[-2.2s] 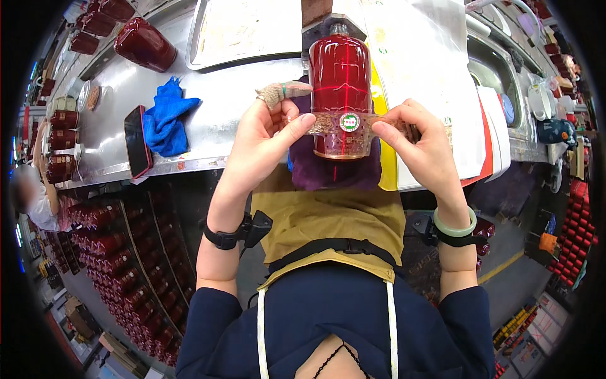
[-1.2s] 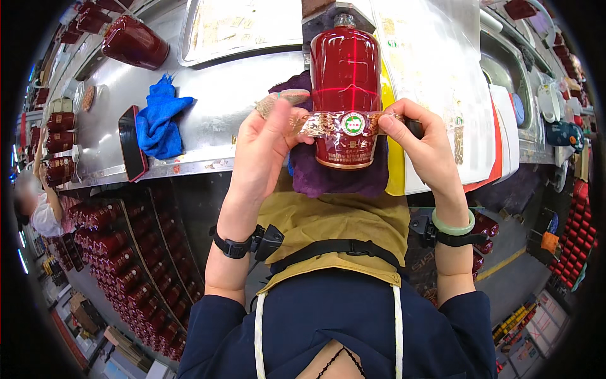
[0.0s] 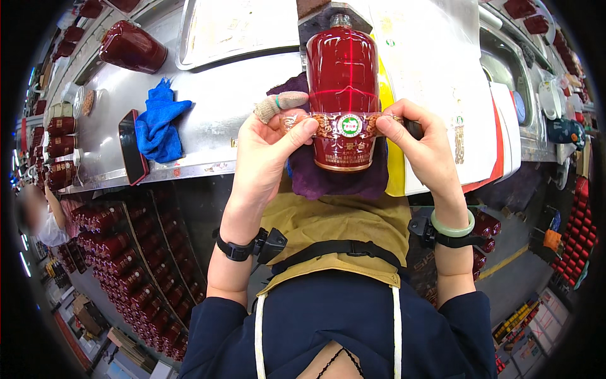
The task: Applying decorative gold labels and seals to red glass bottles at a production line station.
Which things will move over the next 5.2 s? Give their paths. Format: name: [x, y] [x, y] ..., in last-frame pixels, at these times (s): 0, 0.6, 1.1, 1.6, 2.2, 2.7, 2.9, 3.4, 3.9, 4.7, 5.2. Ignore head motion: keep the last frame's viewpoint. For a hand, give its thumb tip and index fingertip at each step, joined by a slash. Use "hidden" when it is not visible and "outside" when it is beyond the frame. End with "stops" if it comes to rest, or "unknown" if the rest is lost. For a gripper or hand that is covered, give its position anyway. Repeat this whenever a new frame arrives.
dark green scraper card: [413, 129] [413, 130] [412, 129] [412, 130] [413, 129] [411, 129] [411, 130] [395, 139] [422, 146] [397, 138] [366, 168]
left hand: [311, 125]/[303, 97] [311, 125]/[302, 97] [311, 125]/[302, 97] [311, 125]/[302, 97] [313, 125]/[304, 97] [314, 126]/[302, 96] [314, 125]/[301, 96] [313, 125]/[299, 96] [291, 121]/[273, 93] [326, 166]/[297, 101] [337, 194]/[305, 103]
right hand: [376, 122]/[377, 124] [376, 123]/[377, 123] [375, 123]/[378, 124] [375, 123]/[378, 124] [376, 123]/[379, 124] [374, 123]/[378, 127] [374, 123]/[377, 123] [397, 126]/[393, 106] [383, 157]/[404, 104] [373, 158]/[401, 91] [383, 187]/[373, 173]

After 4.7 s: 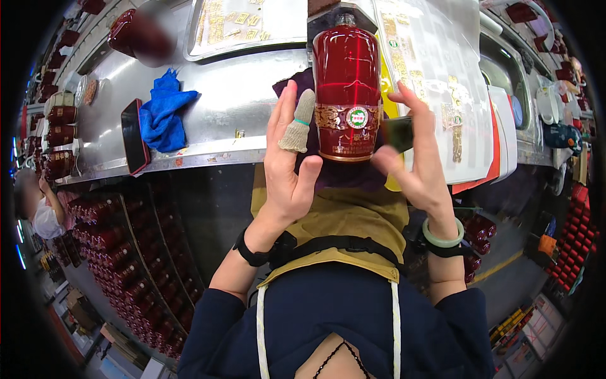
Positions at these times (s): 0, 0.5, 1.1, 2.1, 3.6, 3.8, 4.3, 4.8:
gold band label with green emblem: [350, 117] [351, 117] [346, 118] [344, 126] [336, 125] [342, 122] [350, 121] [344, 123]
dark green scraper card: [399, 134] [369, 160] [429, 129] [397, 127] [400, 121] [406, 123] [402, 132] [402, 129]
left hand: [331, 157]/[305, 94] [341, 183]/[313, 95] [344, 156]/[313, 92] [349, 155]/[329, 115] [343, 150]/[308, 87] [344, 153]/[302, 79] [365, 165]/[312, 79] [366, 121]/[315, 74]
right hand: [375, 152]/[404, 89] [385, 180]/[376, 164] [390, 123]/[403, 90] [362, 123]/[369, 93] [404, 113]/[407, 97] [410, 112]/[411, 100] [413, 120]/[412, 106] [372, 120]/[383, 111]

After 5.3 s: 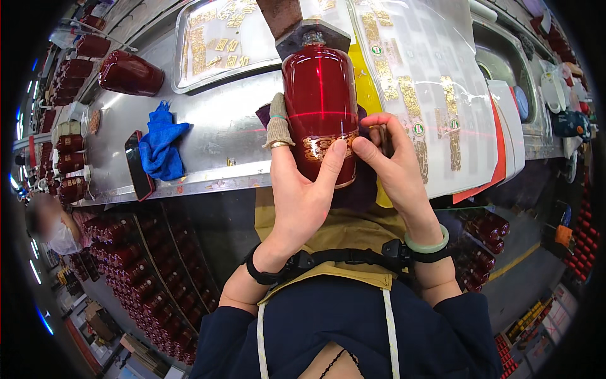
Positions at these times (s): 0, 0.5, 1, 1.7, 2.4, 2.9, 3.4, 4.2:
gold band label with green emblem: [325, 148] [334, 148] [336, 146] [340, 142] [327, 139] [329, 138] stops
dark green scraper card: [383, 141] [374, 152] [331, 157] [294, 186] [350, 118] [382, 135] [384, 144] [310, 210]
left hand: [342, 144]/[293, 100] [307, 140]/[294, 106] [290, 201]/[286, 115] [343, 171]/[275, 114] [323, 169]/[290, 121] [331, 177]/[303, 121] [317, 174]/[297, 144] [321, 174]/[299, 142]
right hand: [349, 141]/[360, 125] [381, 141]/[384, 121] [336, 144]/[342, 122] [330, 169]/[317, 156] [360, 138]/[347, 132] [383, 148]/[389, 134] [389, 135]/[391, 122] [340, 215]/[322, 204]

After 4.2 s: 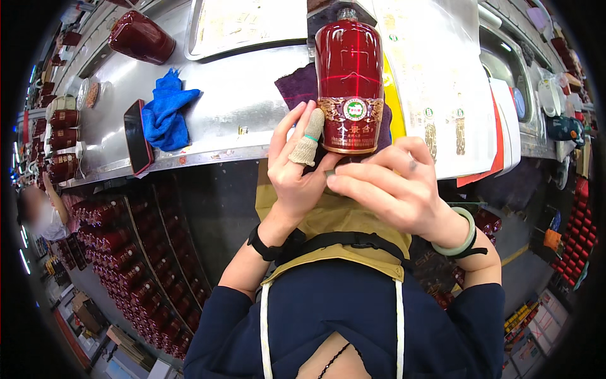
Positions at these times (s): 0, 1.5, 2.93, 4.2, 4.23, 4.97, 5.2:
gold band label with green emblem: [352, 109] [352, 111] [351, 113] [341, 115] [339, 116] [345, 114] [339, 113]
dark green scraper card: [333, 176] [403, 85] [424, 74] [359, 158] [370, 136] [352, 140] [369, 115]
left hand: [336, 148]/[320, 112] [342, 145]/[326, 96] [353, 139]/[377, 104] [346, 146]/[305, 83] [348, 146]/[303, 81] [341, 142]/[307, 81] [345, 145]/[311, 87]
right hand: [362, 183]/[348, 169] [411, 99]/[414, 85] [421, 78]/[433, 63] [383, 144]/[384, 140] [387, 139]/[388, 133] [378, 149]/[371, 139] [381, 140]/[374, 127]

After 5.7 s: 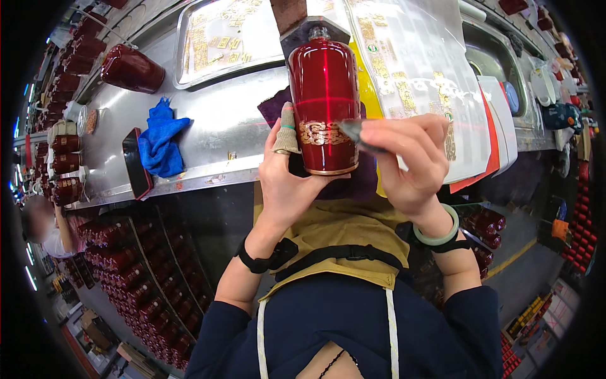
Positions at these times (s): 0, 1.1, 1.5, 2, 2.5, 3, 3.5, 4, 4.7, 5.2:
gold band label with green emblem: [325, 133] [344, 132] [351, 131] [337, 130] [333, 130] [338, 128] [325, 130] [336, 129] [337, 128] [329, 131]
dark green scraper card: [354, 131] [335, 129] [385, 75] [362, 75] [424, 62] [426, 90] [357, 143] [402, 123] [353, 156] [330, 109]
left hand: [340, 167]/[296, 110] [338, 161]/[309, 116] [337, 164]/[323, 120] [332, 162]/[302, 114] [333, 164]/[307, 114] [330, 165]/[318, 122] [319, 167]/[312, 151] [338, 168]/[359, 152] [324, 163]/[300, 119] [333, 161]/[301, 113]
right hand: [366, 152]/[357, 144] [350, 137]/[345, 124] [376, 91]/[379, 76] [362, 100]/[355, 88] [415, 58]/[426, 42] [423, 83]/[435, 68] [365, 125]/[373, 108] [408, 116]/[411, 95] [367, 182]/[353, 173] [351, 118]/[344, 100]

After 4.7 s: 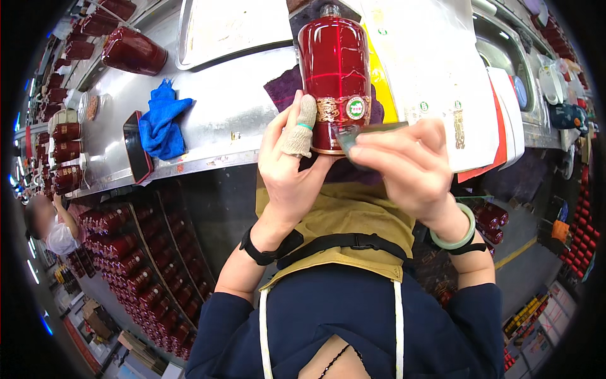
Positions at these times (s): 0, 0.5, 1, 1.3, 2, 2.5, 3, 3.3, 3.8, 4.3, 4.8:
gold band label with green emblem: [345, 109] [336, 112] [342, 110] [338, 110] [338, 109] [338, 110] [338, 111] [339, 109] [329, 109] stops
dark green scraper card: [362, 136] [339, 87] [416, 59] [327, 161] [349, 107] [352, 86] [354, 66] [363, 73] [343, 136] [345, 155] [382, 97]
left hand: [330, 146]/[306, 99] [339, 144]/[308, 92] [336, 135]/[367, 109] [342, 143]/[303, 92] [332, 141]/[308, 89] [343, 141]/[311, 93] [340, 140]/[302, 85] [341, 141]/[300, 84] [328, 142]/[294, 85] [329, 143]/[296, 85] [335, 142]/[298, 84]
right hand: [376, 165]/[362, 154] [360, 97]/[354, 77] [418, 64]/[420, 45] [363, 145]/[349, 137] [376, 114]/[367, 102] [344, 117]/[330, 104] [368, 94]/[360, 87] [377, 93]/[370, 83] [375, 133]/[363, 124] [367, 146]/[358, 142] [382, 86]/[392, 71]

